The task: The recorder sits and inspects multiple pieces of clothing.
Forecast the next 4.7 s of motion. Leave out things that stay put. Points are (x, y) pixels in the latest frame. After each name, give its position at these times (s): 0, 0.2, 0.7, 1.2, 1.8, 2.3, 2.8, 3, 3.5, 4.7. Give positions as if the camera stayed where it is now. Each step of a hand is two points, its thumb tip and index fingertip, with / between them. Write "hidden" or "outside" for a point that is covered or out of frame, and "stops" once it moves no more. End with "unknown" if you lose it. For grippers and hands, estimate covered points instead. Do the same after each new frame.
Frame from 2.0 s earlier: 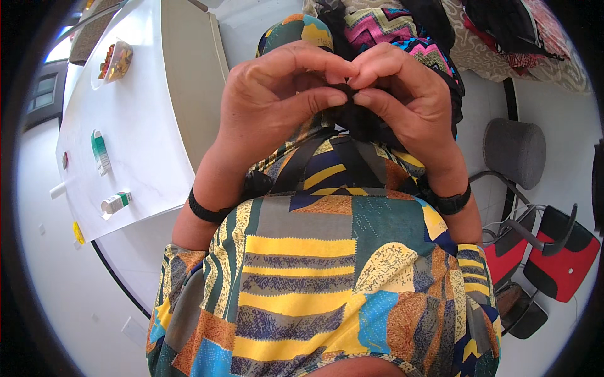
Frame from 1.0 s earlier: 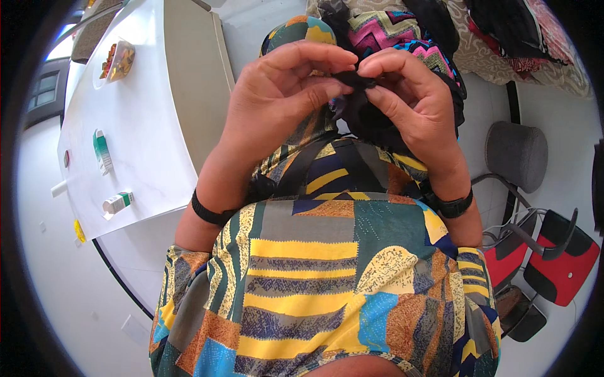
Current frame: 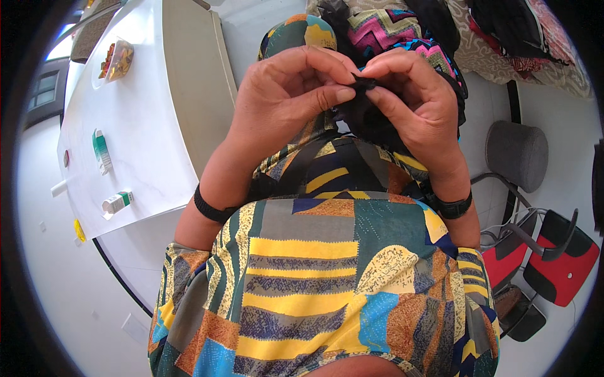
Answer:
black garment with multicolored zigzag pattern: (362, 96) (363, 96) (364, 95) (365, 95) (364, 87) (360, 104) (361, 109) (361, 109) (364, 91) (359, 105)
right hand: (372, 91)/(371, 72) (373, 90)/(372, 70) (379, 89)/(368, 77) (379, 87)/(373, 81) (368, 96)/(368, 76) (370, 90)/(375, 82) (367, 95)/(376, 86) (367, 94)/(376, 85) (357, 101)/(363, 72) (365, 93)/(374, 81)

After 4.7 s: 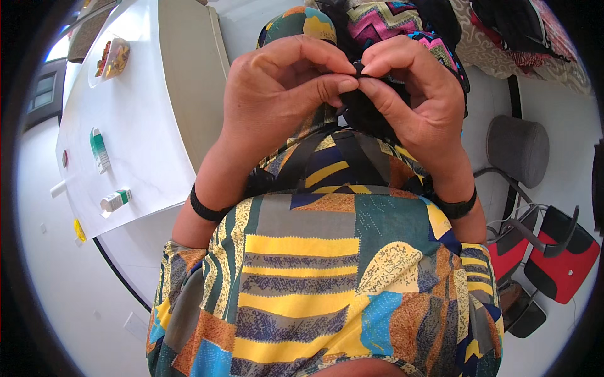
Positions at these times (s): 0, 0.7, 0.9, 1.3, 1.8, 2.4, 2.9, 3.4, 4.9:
black garment with multicolored zigzag pattern: (359, 96) (357, 94) (354, 88) (343, 88) (345, 78) (375, 35) (373, 49) (378, 65) (385, 79)
left hand: (344, 82)/(346, 69) (344, 80)/(346, 60) (334, 65)/(332, 53) (326, 28)/(330, 19) (335, 37)/(339, 26) outside (373, 5)/outside (352, 28)/(354, 7) (361, 64)/(363, 44)
right hand: (365, 84)/(374, 71) (366, 77)/(371, 66) (366, 71)/(371, 62) (353, 79)/(333, 67) (365, 75)/(362, 67) (369, 61)/(386, 37) (386, 61)/(397, 40) (410, 64)/(401, 51) (408, 68)/(410, 57)

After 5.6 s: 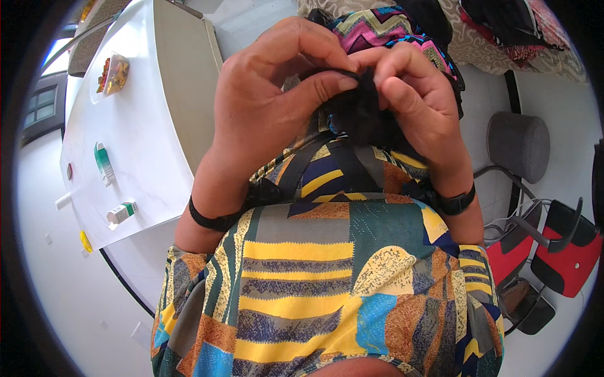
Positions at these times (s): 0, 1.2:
left hand: (341, 81)/(343, 64) (357, 103)/(353, 85)
right hand: (383, 93)/(377, 80) (385, 92)/(384, 67)

